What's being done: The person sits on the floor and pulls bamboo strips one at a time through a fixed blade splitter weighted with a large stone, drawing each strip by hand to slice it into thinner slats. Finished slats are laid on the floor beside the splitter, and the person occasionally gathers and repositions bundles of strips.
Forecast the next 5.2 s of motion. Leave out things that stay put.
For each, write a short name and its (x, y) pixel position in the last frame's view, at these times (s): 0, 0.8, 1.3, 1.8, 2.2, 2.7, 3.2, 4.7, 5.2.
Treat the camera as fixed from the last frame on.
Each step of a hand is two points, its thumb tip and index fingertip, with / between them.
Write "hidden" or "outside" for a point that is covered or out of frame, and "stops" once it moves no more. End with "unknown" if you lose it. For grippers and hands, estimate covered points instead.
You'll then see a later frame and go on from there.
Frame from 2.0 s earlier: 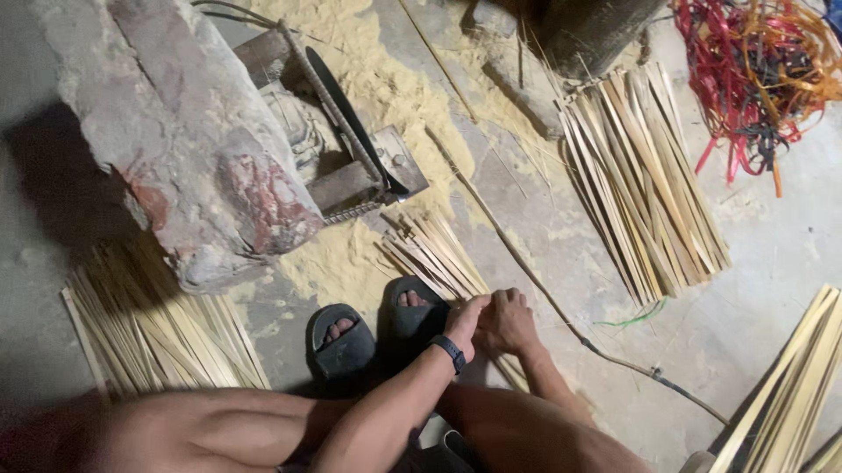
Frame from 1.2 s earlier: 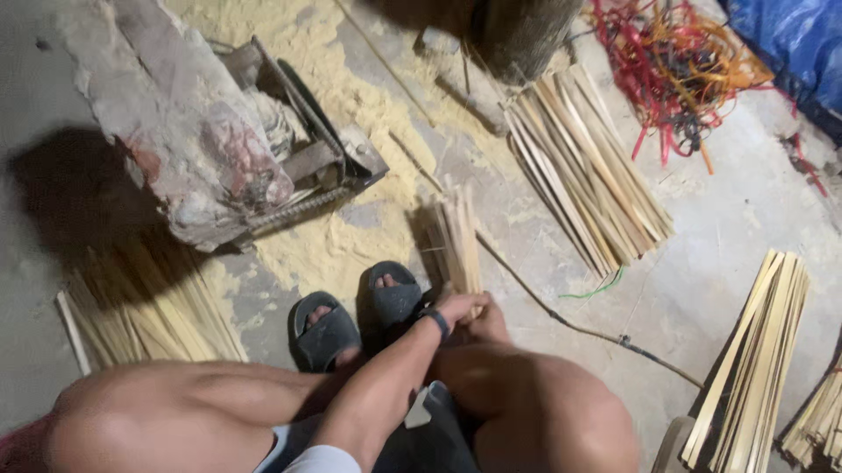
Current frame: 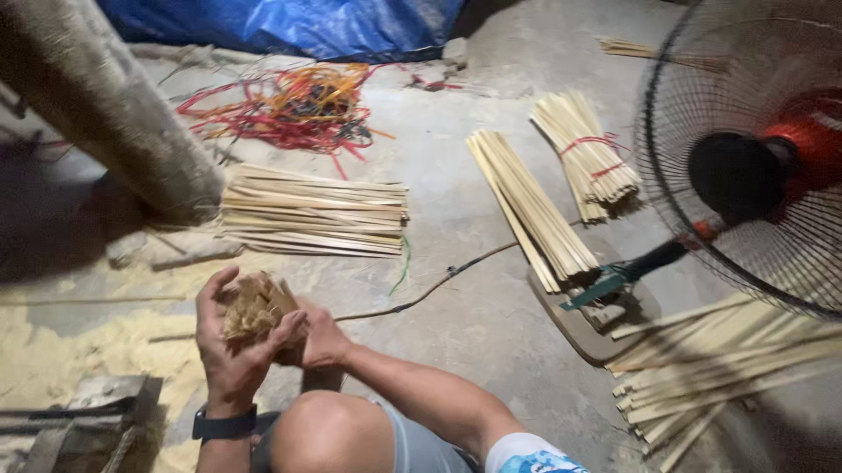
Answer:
bundle of thin bamboo slats: (279, 322) (232, 345) (251, 323) (275, 283) (325, 197) (323, 214) hidden hidden hidden
left hand: (296, 314)/(244, 277) (226, 349)/(217, 329) (214, 299)/(211, 298) (233, 281)/(224, 281) (294, 320)/(289, 316) (290, 353)/(281, 343) outside outside outside
right hand: (273, 352)/(273, 309) (314, 385)/(309, 338) (356, 364)/(350, 337) (364, 296)/(357, 282) (361, 213)/(370, 192) (347, 227)/(356, 184) (245, 349)/(224, 344) unknown

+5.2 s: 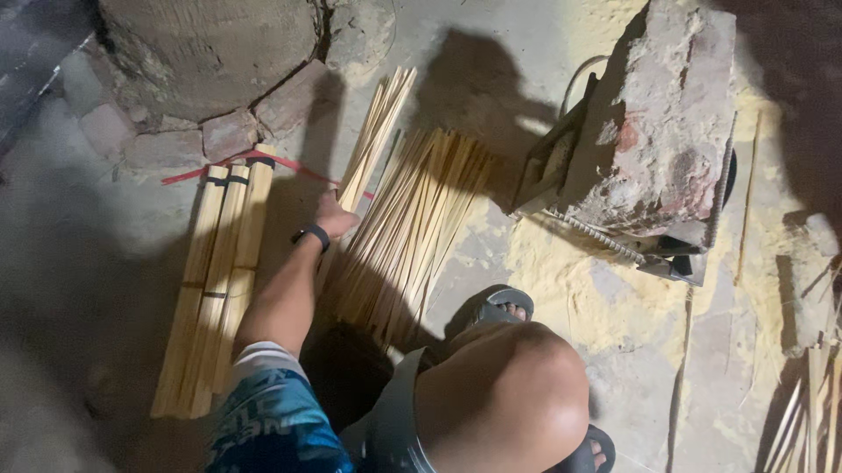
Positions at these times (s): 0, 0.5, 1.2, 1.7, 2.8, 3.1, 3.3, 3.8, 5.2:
bundle of flat bamboo strips: (358, 177) (368, 202) (388, 153) outside (626, 427) (575, 389) (571, 390) (570, 385) (557, 385)
left hand: (363, 214)/(352, 193) (376, 233)/(354, 214) (392, 209)/(393, 167) outside/(758, 453) (637, 364)/(654, 355) (611, 330)/(618, 331) (606, 327)/(609, 320) (601, 315)/(604, 318) (592, 320)/(589, 323)

